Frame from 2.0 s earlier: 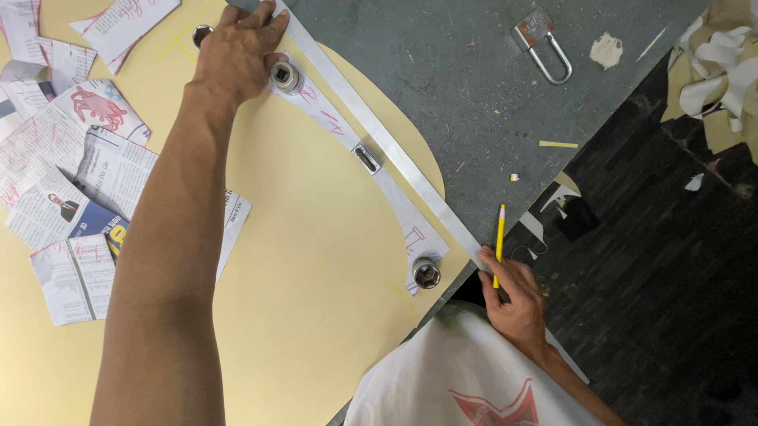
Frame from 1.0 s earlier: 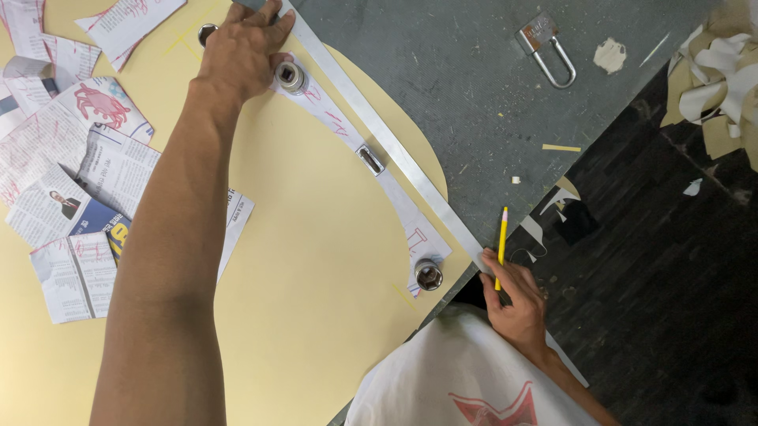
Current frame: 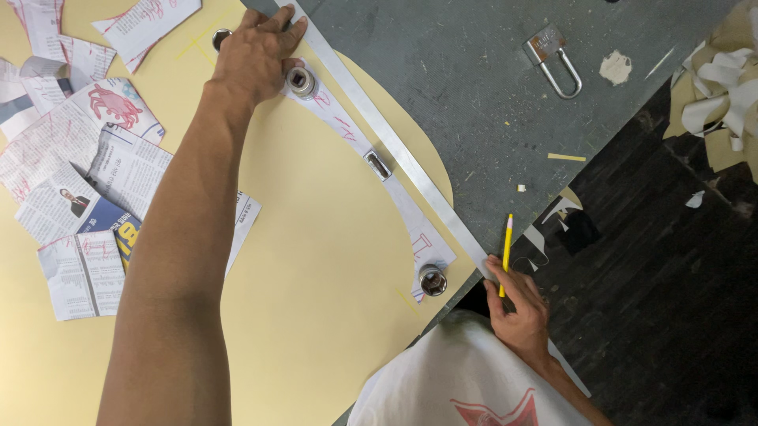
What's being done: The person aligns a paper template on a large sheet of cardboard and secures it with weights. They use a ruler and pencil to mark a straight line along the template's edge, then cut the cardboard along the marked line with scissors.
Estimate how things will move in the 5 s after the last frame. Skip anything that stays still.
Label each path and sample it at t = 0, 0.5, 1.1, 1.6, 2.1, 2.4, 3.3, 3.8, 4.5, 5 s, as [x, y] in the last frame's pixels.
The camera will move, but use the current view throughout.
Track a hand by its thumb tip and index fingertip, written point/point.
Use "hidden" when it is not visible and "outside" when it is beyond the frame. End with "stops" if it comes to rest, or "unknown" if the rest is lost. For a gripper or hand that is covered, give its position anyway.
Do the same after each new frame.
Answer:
long metal ruler: [406, 162] [411, 162] [387, 143] [377, 150] [376, 151] [390, 162] [416, 79] [594, 266] stops
yellow pencil: [506, 253] [514, 255] [388, 137] [324, 75] [389, 153] [520, 319] [559, 159] [529, 121] stops
red and black scissors: hidden outside outside outside outside outside outside outside [709, 105] [542, 423]
left hand: [297, 68]/[301, 23] [289, 62]/[305, 26] [283, 73]/[304, 27] [282, 73]/[301, 43] [284, 70]/[306, 46] [285, 67]/[306, 42] [321, 278]/[307, 247] [387, 362]/[376, 340] [420, 371]/[405, 354] [421, 391]/[411, 378]
right hand: [487, 286]/[490, 259] [494, 289]/[498, 261] [400, 156]/[388, 129] [334, 86]/[321, 70] [396, 164]/[383, 142] [530, 328]/[518, 298] [542, 211]/[549, 177] [640, 19]/[633, 1] [668, 139]/[667, 106] outside

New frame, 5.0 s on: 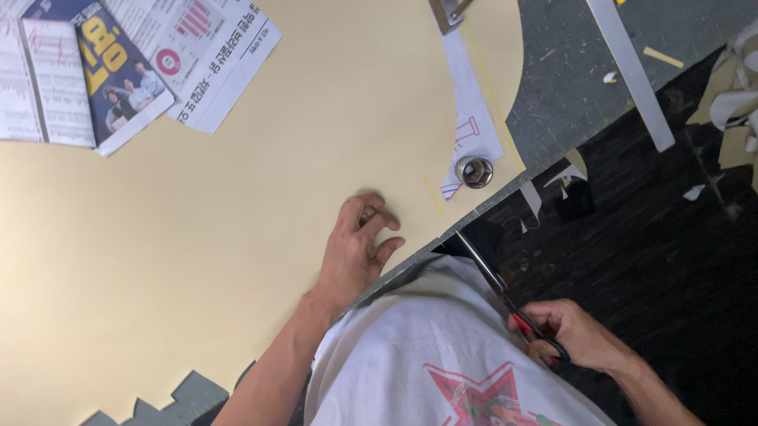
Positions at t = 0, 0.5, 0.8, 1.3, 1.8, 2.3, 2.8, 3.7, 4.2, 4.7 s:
red and black scissors: [503, 293] [477, 285] [476, 284] [475, 285] [463, 276] [458, 261] [457, 279] [396, 262] stops
left hand: [400, 245]/[393, 230] [399, 251]/[394, 235] [399, 251]/[395, 236] [398, 250]/[394, 235] [397, 252]/[392, 237] [398, 253]/[393, 237] [452, 188]/[492, 130] [418, 170]/[457, 129] stops
right hand: [527, 352]/[514, 328] [471, 341]/[472, 311] [470, 341]/[473, 310] [469, 338]/[469, 309] [454, 327]/[460, 301] [448, 313]/[454, 289] [453, 334]/[454, 313] [357, 301]/[367, 286] [358, 298]/[371, 285] [357, 294]/[369, 287]

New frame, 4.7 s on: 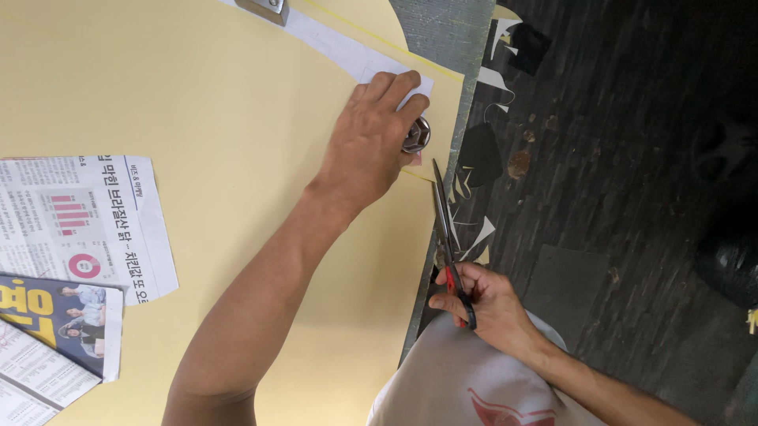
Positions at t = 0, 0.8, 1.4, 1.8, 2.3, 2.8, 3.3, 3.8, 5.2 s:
red and black scissors: [447, 246] [436, 234] [427, 220] [422, 213] [413, 196] [413, 182] [420, 165] [424, 157] [485, 75]
rusty padlock: [263, 7] [263, 7] [263, 7] [263, 7] [263, 7] [263, 7] [263, 7] [263, 7] outside
left hand: [415, 163]/[424, 103] [415, 164]/[422, 106] [401, 155]/[426, 109] [396, 154]/[425, 106] [398, 156]/[422, 87] [397, 158]/[420, 83] [396, 157]/[422, 78] [396, 159]/[421, 78] [281, 17]/outside
right hand: [434, 302]/[438, 287] [418, 287]/[421, 276] [405, 271]/[409, 266] [396, 260]/[401, 262] [382, 241]/[391, 247] [379, 224]/[389, 232] [384, 206]/[391, 214] [388, 200]/[398, 209] [515, 137]/[515, 112]

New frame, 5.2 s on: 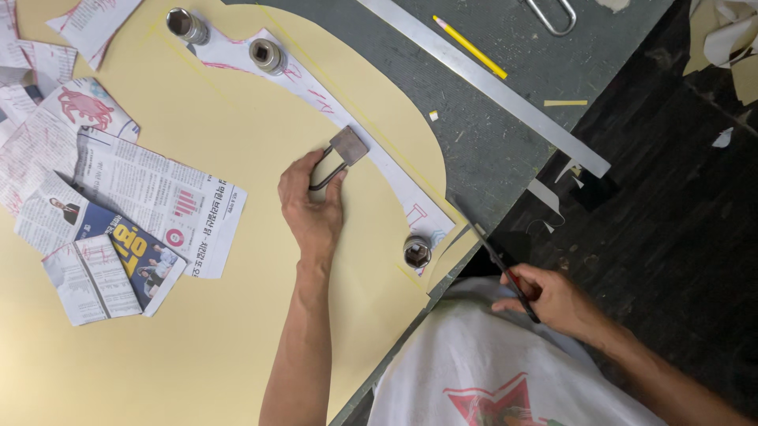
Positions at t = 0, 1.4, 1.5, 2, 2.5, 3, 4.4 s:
red and black scissors: [491, 252] [519, 256] [520, 258] [523, 256] [516, 252] [511, 247] [479, 201]
rusty padlock: [340, 155] [359, 135] stops
left hand: [344, 176]/[320, 153] [455, 246]/[446, 206] [455, 246]/[446, 207] [455, 245]/[446, 207] [457, 248]/[445, 208] [457, 248]/[444, 208] [455, 240]/[443, 202]
right hand: [498, 311]/[509, 290] [530, 317]/[538, 289] [529, 317]/[537, 289] [531, 314]/[541, 290] [524, 311]/[534, 286] [514, 303]/[525, 279] [483, 253]/[488, 236]

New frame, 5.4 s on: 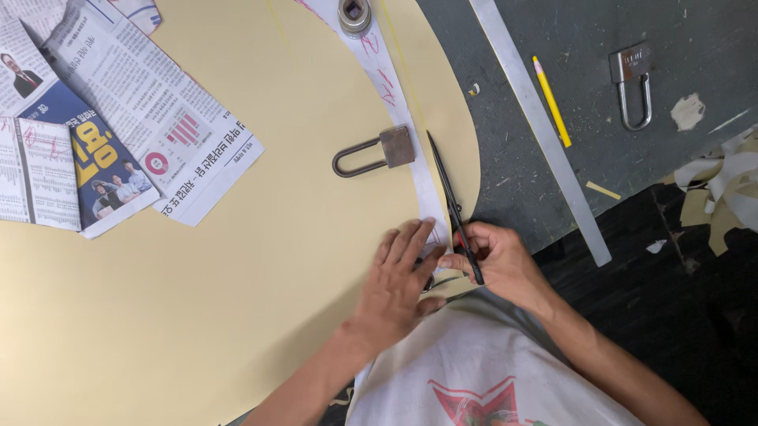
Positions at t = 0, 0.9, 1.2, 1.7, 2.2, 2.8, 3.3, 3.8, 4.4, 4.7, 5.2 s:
red and black scissors: [454, 209] [441, 165] [437, 149] [428, 118] [428, 116] [422, 92] [412, 65] [404, 41] outside outside outside
chrome socket with square hole: [354, 14] [354, 14] [354, 14] [354, 14] [354, 14] [354, 14] [354, 14] [354, 14] [354, 14] [374, 20] [375, 19]
left hand: [438, 304]/[440, 251] [428, 196]/[394, 102] [423, 191]/[392, 98] [421, 184]/[393, 96] [416, 179]/[393, 92] [424, 178]/[392, 91] [424, 174]/[391, 87] [423, 174]/[388, 88] [381, 10]/outside [374, 9]/outside [371, 6]/outside
right hand: [441, 263]/[452, 253] [429, 221]/[442, 215] [423, 203]/[437, 197] [415, 177]/[428, 172] [412, 173]/[426, 167] [410, 152]/[424, 147] [402, 124]/[413, 121] [393, 97]/[402, 96] [505, 23]/[501, 24] outside outside

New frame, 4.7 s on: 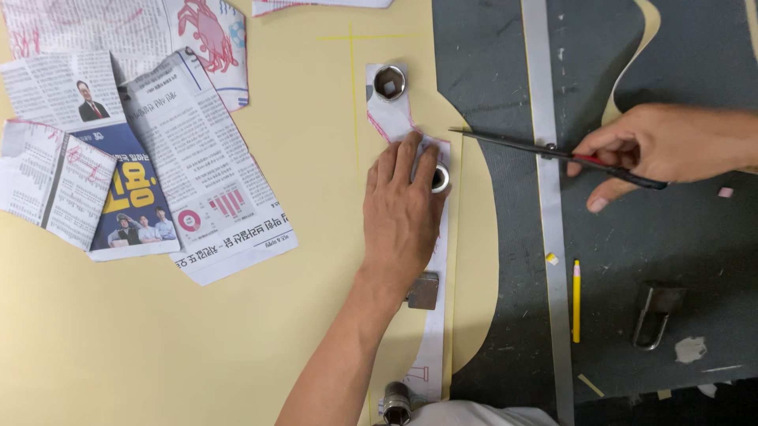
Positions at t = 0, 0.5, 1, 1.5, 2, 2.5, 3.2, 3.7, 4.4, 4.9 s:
red and black scissors: [550, 151] [553, 148] [544, 147] [549, 150] [545, 147] [534, 160] [501, 192] [476, 210] [445, 218] [436, 206]
chrome socket with square hole: [436, 179] [438, 180] [434, 179] [426, 178] [425, 176] [420, 176] [413, 177] [410, 176] [404, 171] [403, 170]
curled cardboard strip: [612, 112] [617, 105] [617, 105] [617, 105] [617, 105] [620, 112] [634, 143] stops
left hand: [442, 191]/[431, 146] [440, 189]/[435, 142] [438, 191]/[436, 144] [430, 194]/[432, 146] [426, 194]/[433, 143] [420, 195]/[428, 144] [412, 199]/[425, 154] [409, 201]/[422, 152] [402, 200]/[413, 165] [399, 201]/[412, 167]
right hand: [590, 211]/[584, 178] [597, 202]/[593, 173] [583, 207]/[580, 178] [594, 212]/[587, 177] [588, 207]/[587, 176] [561, 223]/[570, 198] [507, 255]/[514, 241] [470, 267]/[477, 259] [424, 267]/[434, 267] [407, 250]/[419, 254]

